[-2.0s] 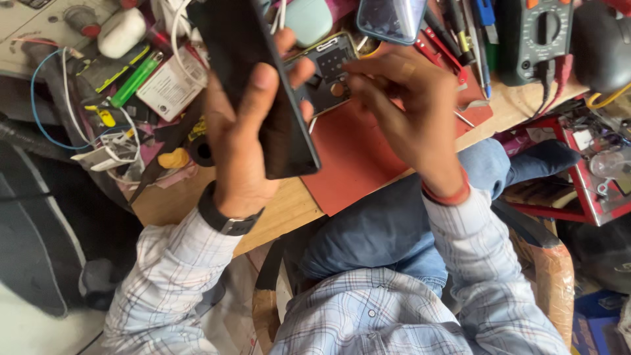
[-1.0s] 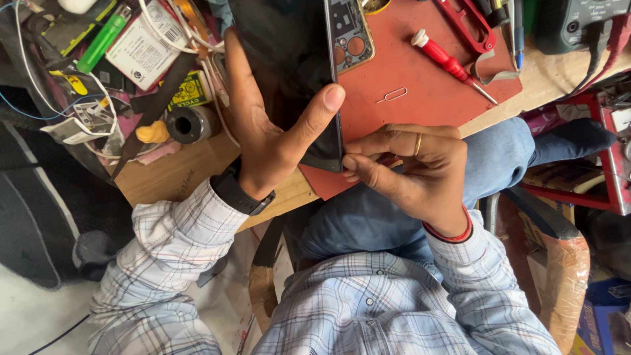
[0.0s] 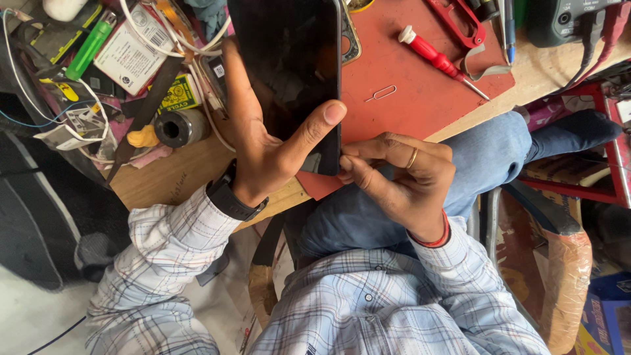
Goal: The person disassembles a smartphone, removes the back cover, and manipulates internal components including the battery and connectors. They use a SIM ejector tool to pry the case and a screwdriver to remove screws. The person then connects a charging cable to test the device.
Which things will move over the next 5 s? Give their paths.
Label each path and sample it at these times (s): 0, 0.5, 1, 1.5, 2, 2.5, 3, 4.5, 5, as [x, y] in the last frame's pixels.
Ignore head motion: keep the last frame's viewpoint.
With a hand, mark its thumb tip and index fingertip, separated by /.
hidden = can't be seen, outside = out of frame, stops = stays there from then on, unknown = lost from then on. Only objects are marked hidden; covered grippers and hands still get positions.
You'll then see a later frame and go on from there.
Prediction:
black smartphone body with screen and battery: [290, 69] [300, 80] [339, 96] [347, 105] [358, 136] [380, 154] [332, 40] [348, 61] [288, 45]
left hand: [335, 108]/[254, 18] [344, 120]/[269, 25] [377, 164]/[325, 67] [362, 158]/[326, 58] [349, 168]/[352, 93] [356, 175]/[373, 97] [311, 90]/outside [371, 144]/outside [322, 105]/outside
right hand: [353, 156]/[351, 150] [352, 155]/[357, 151] [408, 91]/[415, 40] [440, 94]/[435, 78] [437, 151]/[418, 101] [430, 133]/[407, 123] [443, 93]/[457, 104] [400, 94]/[435, 28] [360, 131]/[347, 52]

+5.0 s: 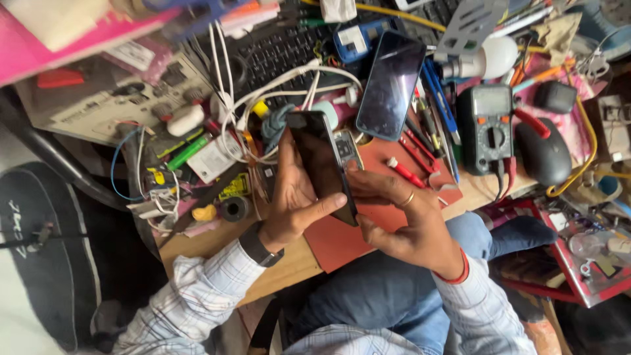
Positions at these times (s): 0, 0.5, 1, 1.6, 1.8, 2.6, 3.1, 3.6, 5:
black smartphone body with screen and battery: [321, 163] [326, 164] [339, 175] [350, 183] [351, 187] [365, 206] [365, 210] [333, 164] [337, 171]
left hand: [340, 200]/[291, 114] [343, 206]/[296, 116] [362, 227]/[307, 130] [358, 229]/[324, 126] [352, 230]/[327, 128] [322, 223]/[356, 152] [326, 202]/[367, 160] [339, 213]/[314, 115] [359, 223]/[319, 121]
right hand: [364, 219]/[358, 170] [357, 218]/[369, 162] [373, 198]/[371, 135] [399, 179]/[394, 160] [405, 188]/[401, 178] [400, 198]/[376, 181] [402, 209]/[384, 201] [445, 166]/[442, 134] [370, 170]/[374, 132]

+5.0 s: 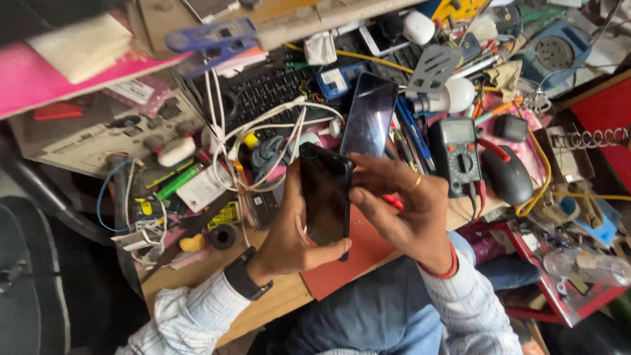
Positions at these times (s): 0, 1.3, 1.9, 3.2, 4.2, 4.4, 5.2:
black smartphone body with screen and battery: [325, 195] [316, 192] [320, 202] [310, 207] [301, 209] [300, 210] [297, 206]
black plastic phone mid-frame: hidden [332, 198] [329, 206] [328, 202] [346, 196] [349, 195] [371, 185]
left hand: [348, 246]/[307, 150] [340, 242]/[316, 155] [335, 247]/[316, 149] [319, 252]/[328, 152] [282, 248]/[319, 202] [283, 244]/[321, 203] [277, 237]/[312, 208]
right hand: [356, 193]/[358, 158] [358, 265]/[349, 216] [349, 269]/[336, 213] [352, 269]/[341, 216] [373, 256]/[372, 209] [378, 254]/[380, 212] [405, 245]/[408, 207]

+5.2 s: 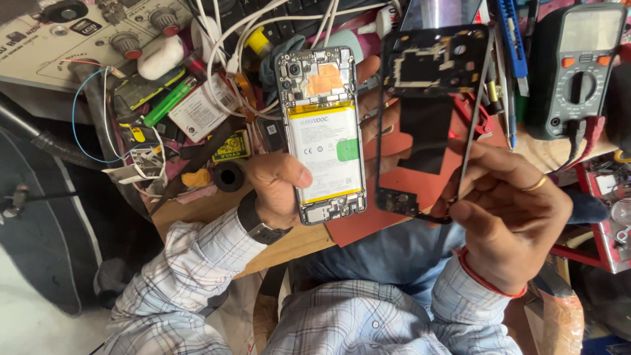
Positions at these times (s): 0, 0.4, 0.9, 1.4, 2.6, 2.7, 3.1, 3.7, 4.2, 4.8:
black smartphone body with screen and battery: [321, 136] [317, 132] [307, 134] [327, 151] [375, 168] [379, 172] [383, 178] [389, 180] [388, 175] [391, 180]
black plastic phone mid-frame: [430, 123] [509, 86] [377, 60] [370, 45] [361, 72] stops
left hand: [296, 174]/[341, 139] [291, 165]/[330, 128] [294, 183]/[363, 49] [321, 205]/[389, 68] [349, 221]/[413, 133] [352, 222]/[411, 137] [360, 220]/[414, 139] [383, 205]/[416, 135] [376, 212]/[417, 134] [390, 205]/[419, 141]
right hand: [461, 205]/[476, 153] [524, 172]/[542, 113] [414, 133]/[410, 97] [407, 127]/[410, 87] [407, 172]/[441, 166] [394, 174]/[422, 166] [393, 181]/[413, 162] [396, 188]/[406, 179] [387, 182]/[403, 183] [388, 214]/[408, 206]

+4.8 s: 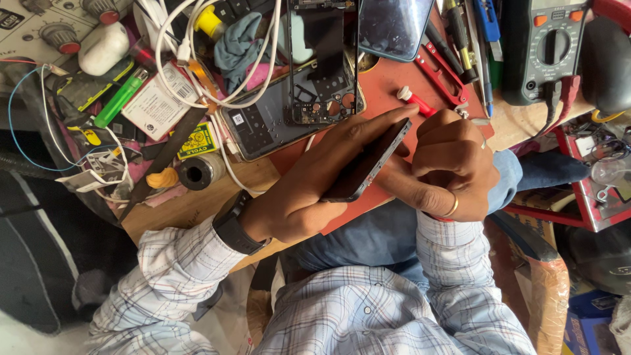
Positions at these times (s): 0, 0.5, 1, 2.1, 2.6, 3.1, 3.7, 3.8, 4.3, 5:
black smartphone body with screen and battery: [367, 162] [368, 163] [357, 148] [347, 138] [347, 137] [345, 131] [331, 110] [332, 110] stops
left hand: [368, 188]/[392, 117] [364, 191]/[396, 117] [332, 197]/[385, 105] [325, 193]/[376, 106] [326, 192]/[377, 107] [324, 180]/[370, 103] [342, 140]/[344, 102] [343, 139]/[339, 101] [343, 141]/[335, 107] [345, 137]/[330, 107]
right hand: [367, 197]/[385, 188] [367, 166]/[383, 166] [368, 144]/[386, 133] [363, 144]/[379, 127] [363, 136]/[379, 121] [367, 134]/[401, 107] [366, 115]/[380, 91] [366, 122]/[379, 91] [357, 123]/[373, 106] [358, 117]/[372, 112]

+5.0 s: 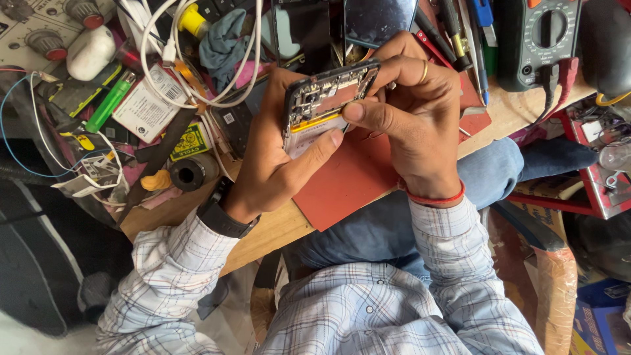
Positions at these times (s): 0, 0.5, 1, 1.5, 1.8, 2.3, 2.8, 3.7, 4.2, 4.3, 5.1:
black smartphone body with screen and battery: [325, 106] [329, 110] [277, 100] [261, 112] [270, 127] [265, 122] [262, 126] [273, 123] [292, 122] [293, 122] [300, 121]
left hand: [335, 131]/[319, 102] [343, 131]/[331, 105] [313, 113]/[315, 58] [306, 170]/[292, 55] [312, 190]/[288, 75] [285, 200]/[298, 70] [307, 194]/[311, 55] [332, 202]/[318, 56] [344, 200]/[338, 65] [342, 201]/[339, 63] [339, 204]/[345, 69]
right hand: [347, 111]/[362, 105] [373, 82]/[380, 58] [388, 120]/[402, 99] [356, 166]/[363, 153] [356, 168]/[362, 161] [365, 173]/[371, 165] [371, 195]/[380, 184] [369, 187]/[376, 173] [381, 190]/[358, 180] [384, 192]/[358, 181] [383, 192]/[353, 192]

